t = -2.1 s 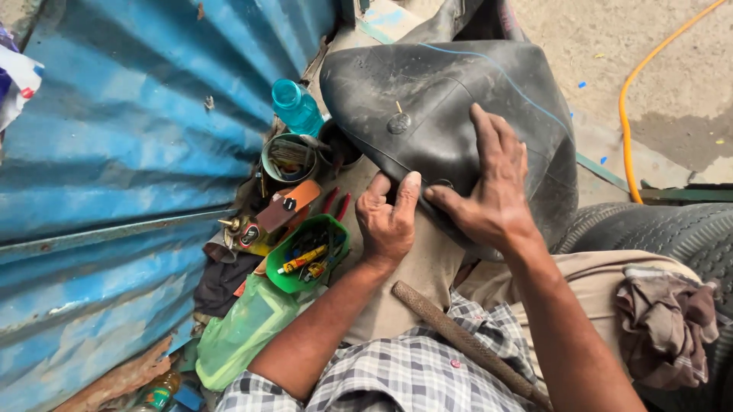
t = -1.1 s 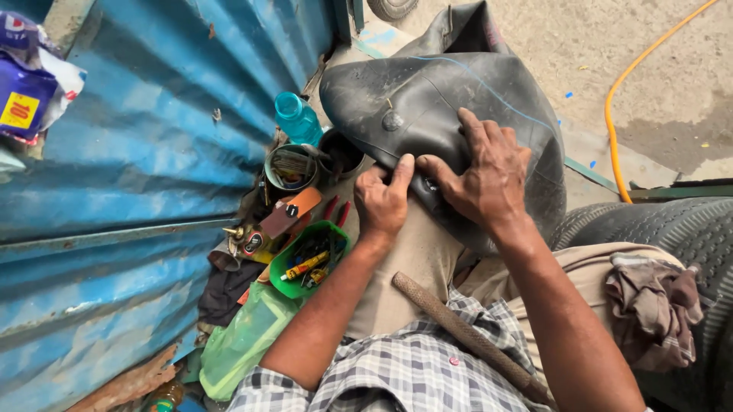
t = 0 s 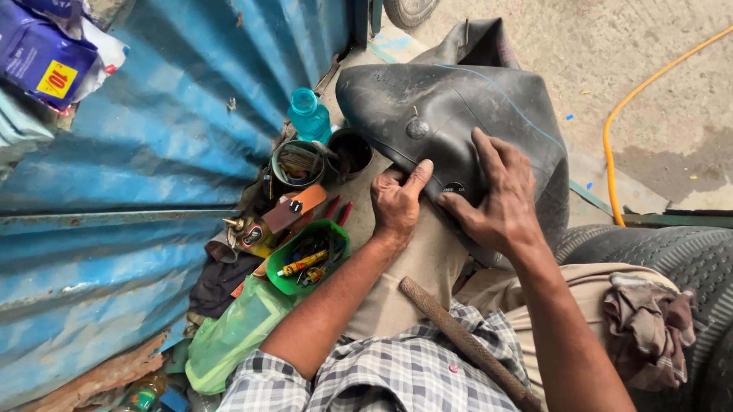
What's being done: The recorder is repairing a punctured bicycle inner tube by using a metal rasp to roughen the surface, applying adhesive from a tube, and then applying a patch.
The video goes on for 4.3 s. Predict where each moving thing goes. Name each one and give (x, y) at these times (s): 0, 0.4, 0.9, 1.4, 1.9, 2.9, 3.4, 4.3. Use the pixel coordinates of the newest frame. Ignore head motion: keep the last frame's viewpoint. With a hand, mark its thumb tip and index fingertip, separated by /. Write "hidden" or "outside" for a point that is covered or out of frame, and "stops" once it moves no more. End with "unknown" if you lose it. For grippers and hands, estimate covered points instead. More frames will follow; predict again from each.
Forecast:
left hand: (427, 162)/(430, 176) (429, 162)/(428, 180) (426, 163)/(429, 180) (426, 161)/(427, 181) (426, 162)/(428, 186) (430, 162)/(419, 192) stops
right hand: (443, 201)/(482, 132) (457, 189)/(490, 127) (456, 180)/(490, 121) (441, 174)/(482, 113) (437, 180)/(485, 120) (455, 207)/(490, 140) (464, 198)/(498, 139) (450, 173)/(487, 118)

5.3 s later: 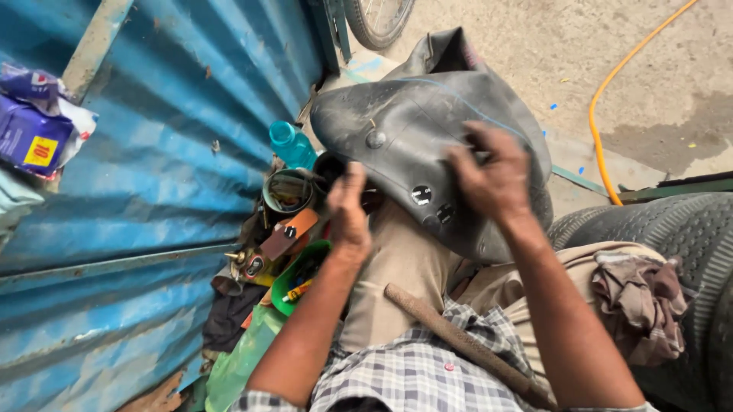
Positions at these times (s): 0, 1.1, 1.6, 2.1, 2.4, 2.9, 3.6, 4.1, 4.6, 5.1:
black rubber inner tube: (438, 137) (460, 141) (525, 101) (648, 58) (498, 149) (483, 154) (478, 155) (471, 153) (463, 147) (461, 150)
small wooden matchstick: (372, 124) (372, 124) (372, 124) (372, 124) (372, 124) (372, 124) (472, 210) (463, 202) stops
left hand: (356, 165)/(365, 160) (368, 110)/(376, 111) outside/(454, 9) (501, 50)/(509, 50) (482, 166)/(484, 159) (434, 191)/(446, 187) (446, 194)/(446, 184) (432, 178)/(430, 179) (450, 189)/(440, 183) (452, 191)/(443, 187)
right hand: (450, 152)/(470, 121) (522, 92)/(522, 110) (652, 30)/(643, 47) unknown

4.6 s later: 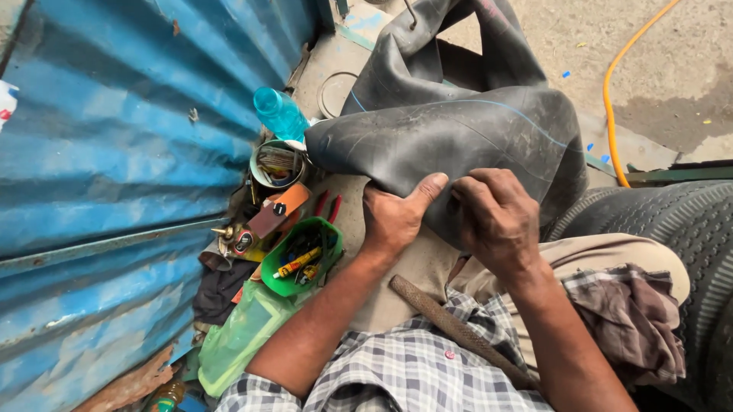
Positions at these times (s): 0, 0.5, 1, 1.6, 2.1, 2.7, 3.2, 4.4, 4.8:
black rubber inner tube: (458, 132) (457, 135) (458, 128) (457, 123) (451, 132) (474, 141) (475, 127) (450, 129) (450, 98)
brown checked rag: (628, 323) (628, 323) (628, 323) (628, 323) (628, 323) (625, 291) (497, 163) (519, 150) (419, 149)
left hand: (443, 178)/(432, 171) (445, 180)/(435, 175) (441, 179)/(428, 168) (420, 164)/(417, 149) (393, 150)/(398, 145) (378, 182)/(383, 177) (409, 179)/(401, 183) (395, 179)/(403, 177) (384, 176)/(396, 186)
right hand: (457, 197)/(459, 183) (460, 196)/(459, 188) (465, 193)/(463, 186) (454, 213)/(463, 143) (453, 216)/(444, 124) (624, 303)/(670, 272) (503, 193)/(511, 172) (516, 166)/(505, 154) (441, 166)/(430, 159)

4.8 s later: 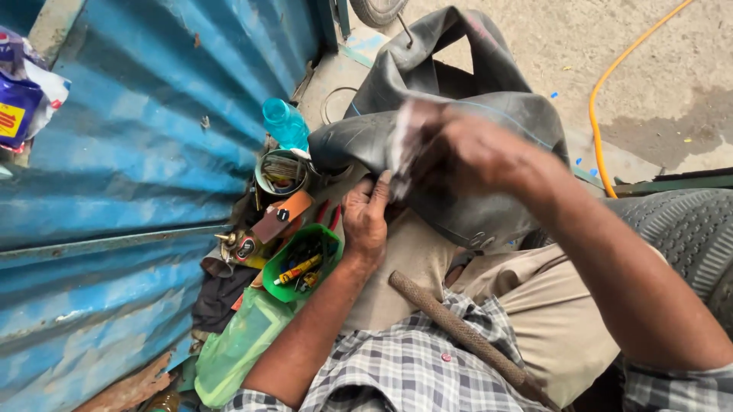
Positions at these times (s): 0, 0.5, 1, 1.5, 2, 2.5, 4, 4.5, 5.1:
black rubber inner tube: (447, 103) (438, 137) (448, 123) (458, 120) (459, 121) (454, 132) (458, 134) (478, 148) (477, 132)
brown checked rag: (418, 149) (460, 119) (486, 152) (468, 164) (474, 160) (530, 134) (518, 102) (693, 282) (665, 280)
left hand: (385, 177)/(395, 186) (390, 175)/(399, 190) (387, 172)/(398, 189) (384, 169)/(397, 188) (389, 171)/(400, 194) (387, 168)/(388, 203) (390, 174)/(400, 194) (397, 215)/(397, 199) (425, 197)/(416, 191)
right hand: (439, 167)/(428, 160) (458, 151)/(450, 136) (473, 197)/(463, 177) (455, 218)/(439, 189) (464, 225)/(451, 211) (532, 159)/(523, 147) (518, 136)/(500, 126) (709, 311)/(724, 289) (474, 195)/(480, 171)

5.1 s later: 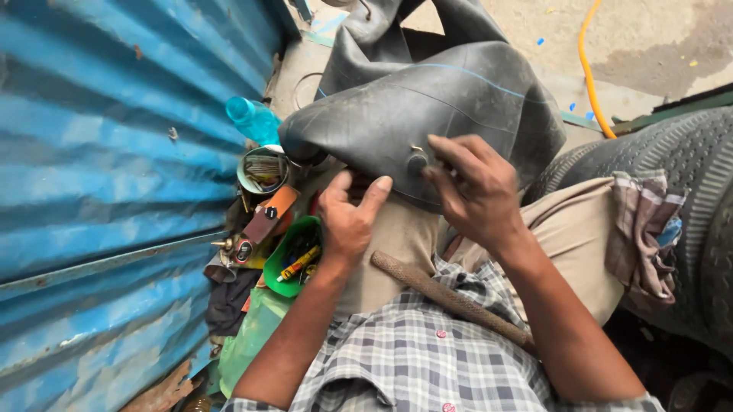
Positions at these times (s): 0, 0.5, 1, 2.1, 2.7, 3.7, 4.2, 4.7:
black rubber inner tube: (429, 103) (410, 106) (457, 99) (428, 103) (425, 107) (401, 109) (411, 118) (406, 106)
long metal rasp: (456, 303) (456, 303) (458, 304) (453, 184) (395, 97) (396, 73) (444, 73) (448, 68)
left hand: (386, 180)/(379, 175) (393, 175)/(388, 173) (441, 162)/(427, 125) (424, 190)/(418, 159) (422, 194)/(416, 166) (419, 190)/(409, 157) (428, 197)/(419, 154) (417, 190)/(410, 153)
right hand: (433, 171)/(433, 146) (538, 117)/(535, 106) (496, 338)/(499, 304) (476, 248)/(476, 210) (449, 179)/(446, 138) (450, 177)/(451, 131) (473, 186)/(478, 144) (465, 178)/(470, 137)

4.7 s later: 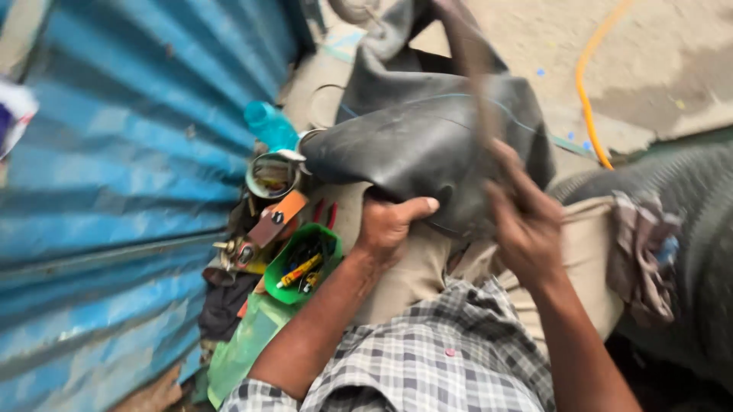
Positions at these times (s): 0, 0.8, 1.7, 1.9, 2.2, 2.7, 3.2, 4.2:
black rubber inner tube: (435, 124) (451, 133) (453, 126) (453, 120) (442, 127) (443, 123) (442, 126) (455, 131)
long metal rasp: (479, 92) (431, 138) (475, 231) (405, 111) (473, 231) (476, 216) (468, 208) (462, 204)
right hand: (487, 195)/(495, 157) (472, 212)/(474, 178) (501, 276)/(499, 242) (472, 198)/(471, 160) (512, 266)/(509, 237) (509, 254)/(506, 221) (502, 257)/(497, 226) (489, 262)/(490, 230)

